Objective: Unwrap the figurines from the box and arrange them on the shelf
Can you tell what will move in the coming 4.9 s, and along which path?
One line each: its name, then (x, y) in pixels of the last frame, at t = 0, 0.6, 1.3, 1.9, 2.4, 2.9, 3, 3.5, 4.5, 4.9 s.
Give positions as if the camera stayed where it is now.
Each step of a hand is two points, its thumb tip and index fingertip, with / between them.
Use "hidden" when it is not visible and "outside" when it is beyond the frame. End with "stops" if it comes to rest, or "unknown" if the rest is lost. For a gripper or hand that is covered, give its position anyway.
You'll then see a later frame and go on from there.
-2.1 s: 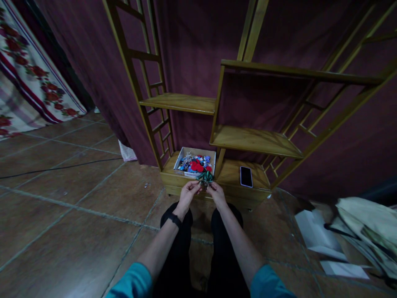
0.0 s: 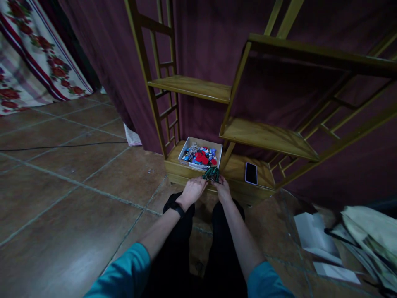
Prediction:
left hand: (208, 184)/(206, 185) (209, 186)/(207, 188) (208, 183)/(207, 180) (207, 180)/(207, 182) (205, 178)/(205, 182) (205, 179)/(203, 176) stops

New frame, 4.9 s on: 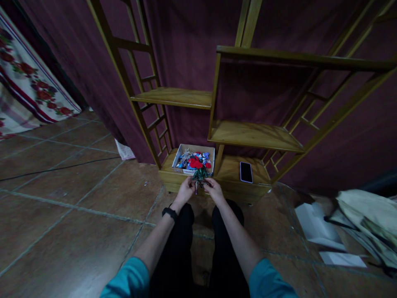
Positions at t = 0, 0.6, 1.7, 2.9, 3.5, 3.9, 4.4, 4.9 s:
green dragon-like figurine: (200, 177) (200, 182) (202, 184) (203, 174) (203, 175) (204, 177) (204, 177) (207, 182)
left hand: (197, 186)/(197, 181) (198, 189)/(198, 179) (199, 185)/(198, 180) (196, 179)/(199, 183) (199, 182)/(200, 182) (200, 185)/(198, 180) (203, 189)/(202, 184) (207, 198)/(206, 187)
right hand: (204, 185)/(205, 180) (206, 186)/(206, 178) (206, 185)/(208, 178) (207, 183)/(207, 181) (206, 183)/(207, 180) (207, 185)/(208, 180) (209, 185)/(210, 181) (211, 189)/(209, 188)

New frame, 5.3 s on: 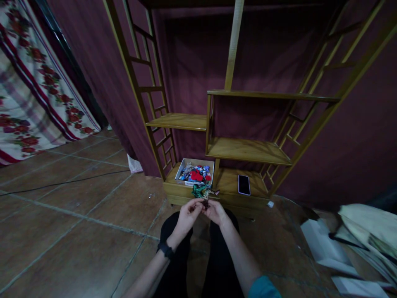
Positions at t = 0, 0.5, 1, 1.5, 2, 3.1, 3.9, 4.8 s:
green dragon-like figurine: (203, 192) (208, 196) (211, 194) (211, 195) (207, 191) (208, 193) (215, 194) (209, 188)
left hand: (202, 207)/(204, 201) (200, 202)/(199, 196) (203, 200)/(204, 196) (205, 197)/(205, 195) (202, 199)/(203, 194) (210, 209)/(205, 193) (211, 208)/(212, 199) (206, 199)/(207, 196)
right hand: (206, 200)/(203, 200) (209, 200)/(207, 202) (212, 199)/(210, 201) (209, 203)/(207, 201) (209, 201)/(207, 199) (209, 204)/(210, 199) (212, 204)/(215, 196) (214, 198)/(216, 194)

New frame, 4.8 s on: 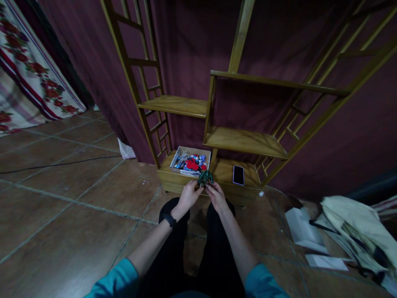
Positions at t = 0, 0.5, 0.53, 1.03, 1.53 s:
green dragon-like figurine: (205, 178) (206, 173) (207, 172) (239, 136) (316, 58)
left hand: (202, 188)/(203, 185) (205, 183)/(203, 177) (205, 182)/(204, 176) (235, 149)/(232, 139) (301, 80)/(295, 67)
right hand: (210, 188)/(212, 184) (213, 183)/(214, 179) (214, 182)/(215, 178) (245, 155)/(248, 146) (311, 93)/(321, 80)

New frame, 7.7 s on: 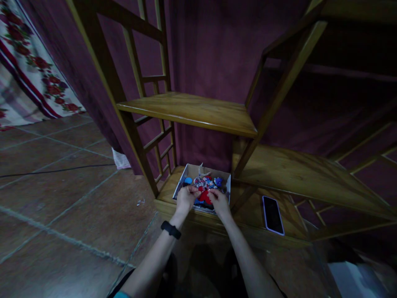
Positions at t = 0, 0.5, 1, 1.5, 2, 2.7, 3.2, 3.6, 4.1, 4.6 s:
silver and red figurine: (203, 184) (205, 186) (204, 187) (202, 193) (201, 199) (200, 197) (201, 200) (200, 197) (201, 196) (203, 196)
right hand: (210, 194)/(207, 191) (213, 195)/(210, 192) (216, 195)/(212, 193) (213, 200)/(210, 198) (211, 202)/(207, 199) (209, 202)/(205, 202) (206, 206)/(202, 204) (206, 204)/(201, 201) (207, 204)/(203, 200) (204, 208)/(203, 202)

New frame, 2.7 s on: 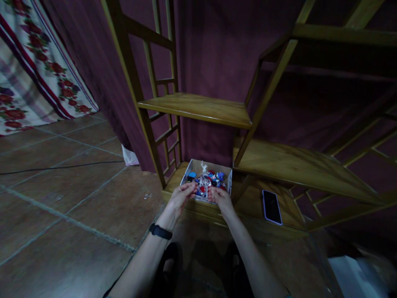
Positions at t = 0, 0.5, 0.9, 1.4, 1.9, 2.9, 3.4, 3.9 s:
left hand: (196, 187)/(197, 184) (204, 194)/(204, 192) (203, 194)/(202, 190) (203, 190)/(199, 189) (205, 192)/(201, 190) (205, 192)/(201, 191) stops

